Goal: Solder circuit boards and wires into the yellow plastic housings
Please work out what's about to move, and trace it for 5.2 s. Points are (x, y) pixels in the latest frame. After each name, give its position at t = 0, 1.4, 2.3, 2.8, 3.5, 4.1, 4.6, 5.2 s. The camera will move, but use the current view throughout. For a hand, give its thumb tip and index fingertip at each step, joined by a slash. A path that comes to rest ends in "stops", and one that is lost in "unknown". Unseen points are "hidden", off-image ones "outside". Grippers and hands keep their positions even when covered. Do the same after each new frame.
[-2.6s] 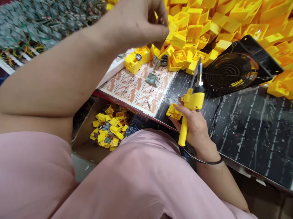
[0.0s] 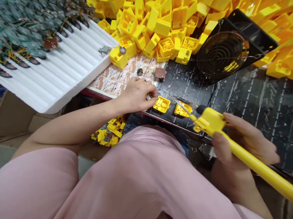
yellow soldering gun: hidden (199, 116) (189, 122) (184, 124) (217, 99) (191, 70) (192, 80) (182, 77)
yellow plastic housing: (183, 109) (183, 109) (183, 109) (183, 109) (183, 109) (170, 87) (166, 94) (167, 94)
left hand: (154, 99)/(153, 100) (156, 93)/(155, 92) (154, 101)/(151, 105) (155, 102)/(151, 104) (134, 79)/(134, 81) (138, 96)/(141, 94) (143, 89)/(147, 90) (150, 82)/(151, 86)

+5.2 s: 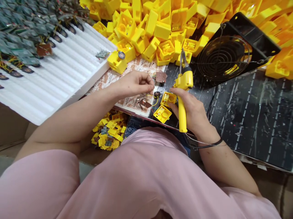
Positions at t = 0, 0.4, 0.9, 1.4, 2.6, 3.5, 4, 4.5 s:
yellow soldering gun: (184, 82) (189, 96) (196, 115) (203, 114) (202, 120) (206, 117) (215, 114) (228, 114)
yellow plastic housing: (163, 114) (163, 114) (163, 114) (163, 114) (163, 114) (163, 114) (163, 114) (130, 125)
left hand: (151, 88)/(153, 91) (160, 93)/(160, 95) (161, 93)/(160, 94) (161, 93)/(160, 94) (161, 97)/(159, 101) (161, 98)/(159, 101) (161, 92)/(159, 92) (138, 128)/(140, 122)

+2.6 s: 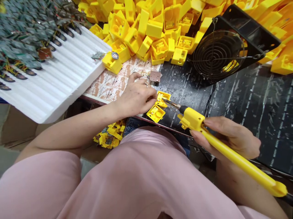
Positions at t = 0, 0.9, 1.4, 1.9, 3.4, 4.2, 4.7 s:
yellow soldering gun: (193, 120) (199, 117) (207, 113) (221, 114) hidden (203, 97) (206, 98)
yellow plastic housing: (156, 113) (156, 113) (156, 113) (122, 124) hidden hidden hidden
yellow plastic housing: hidden hidden hidden hidden (159, 102) (151, 104) (158, 107)
yellow plastic housing: hidden hidden hidden hidden (165, 108) (175, 112) (172, 113)
left hand: (155, 97)/(153, 101) (155, 98)/(153, 100) (153, 91)/(153, 91) (130, 127)/(133, 122) (154, 117)/(172, 90) (148, 110)/(156, 87) (153, 84)/(161, 75)
right hand: (190, 128)/(199, 125) (198, 130)/(204, 129) (201, 123)/(219, 111) (217, 119)/(247, 111) unknown

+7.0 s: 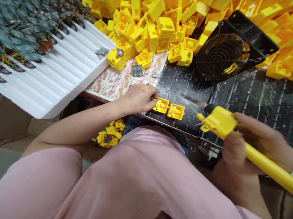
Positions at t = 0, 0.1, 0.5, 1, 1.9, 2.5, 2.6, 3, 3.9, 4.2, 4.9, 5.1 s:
yellow soldering gun: (200, 120) (200, 123) (185, 120) (198, 121) (192, 125) (190, 124) (191, 120) (195, 110) (203, 86) (176, 76) (223, 115) (210, 115)
yellow plastic housing: (176, 111) (176, 111) (176, 111) (176, 111) (176, 111) (176, 111) (176, 111) (176, 111) (180, 101) (164, 94) stops
small green circuit board: (137, 71) (137, 71) (137, 71) (137, 71) (137, 71) (137, 71) (137, 71) (137, 71) (137, 75) (102, 52) stops
left hand: (154, 99)/(154, 99) (154, 98)/(153, 99) (154, 99)/(153, 99) (153, 99)/(152, 99) (154, 103)/(151, 105) (157, 102)/(150, 107) (156, 102)/(149, 106) (157, 102)/(151, 104) (131, 69)/(137, 72) (135, 73)/(147, 71) (151, 90)/(151, 92) (154, 94)/(153, 95)

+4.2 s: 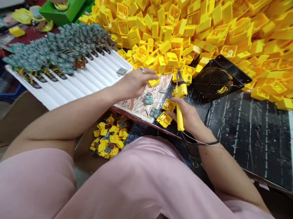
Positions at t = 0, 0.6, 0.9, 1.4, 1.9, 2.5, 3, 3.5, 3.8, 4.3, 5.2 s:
yellow soldering gun: (180, 92) (219, 124) (209, 124) (189, 122) (193, 121) (201, 122) (200, 117) (188, 117) (199, 118) (218, 116) (206, 109)
yellow plastic housing: (154, 82) (154, 82) (154, 82) (154, 82) (154, 82) (154, 82) (154, 82) (154, 82) (154, 82) (154, 82) (175, 115)
left hand: (147, 88)/(156, 87) (158, 102)/(158, 103) (161, 105)/(160, 106) (161, 105)/(159, 106) (163, 105)/(158, 105) (163, 105)/(158, 105) (164, 100)/(161, 101) (164, 101)/(163, 102) (164, 101)/(162, 102) (172, 115)/(176, 109) (161, 104)/(175, 107)
right hand: (167, 110)/(168, 100) (238, 145)/(235, 119) (216, 128)/(221, 117) (187, 129)/(194, 131) (195, 130)/(200, 133) (197, 129)/(203, 130) (198, 125)/(210, 114) (187, 124)/(193, 127) (200, 125)/(206, 126) (220, 121)/(232, 113) unknown

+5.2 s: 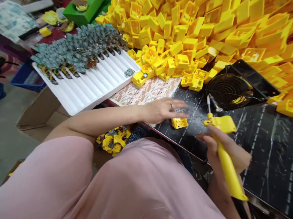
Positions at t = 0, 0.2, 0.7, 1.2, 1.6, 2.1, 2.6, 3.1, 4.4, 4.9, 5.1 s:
yellow soldering gun: (215, 121) (212, 120) (191, 110) (193, 109) (211, 116) (217, 119) (240, 127) (204, 117) (173, 127) (217, 117) (212, 117)
yellow plastic housing: (179, 122) (179, 120) (177, 121) (177, 123) (188, 127) (192, 128) (204, 127) (183, 126) hidden (176, 132) hidden
yellow plastic housing: hidden hidden hidden (162, 91) (173, 111) (173, 116) (172, 107) (171, 120) hidden (166, 129) (166, 129)
small green circuit board: (130, 72) (130, 72) (130, 72) (130, 72) (130, 72) (130, 72) (130, 72) (130, 72) hidden (186, 116) (181, 116)
left hand: (166, 109)/(181, 113) (143, 87)/(154, 77) (151, 75)/(154, 72) (172, 76)/(174, 88) (174, 103)/(180, 106) (164, 116)/(184, 113) (170, 151)/(170, 143) (170, 123)/(178, 114) (170, 125)/(164, 120) (172, 122)/(172, 111) (177, 120)/(169, 115)

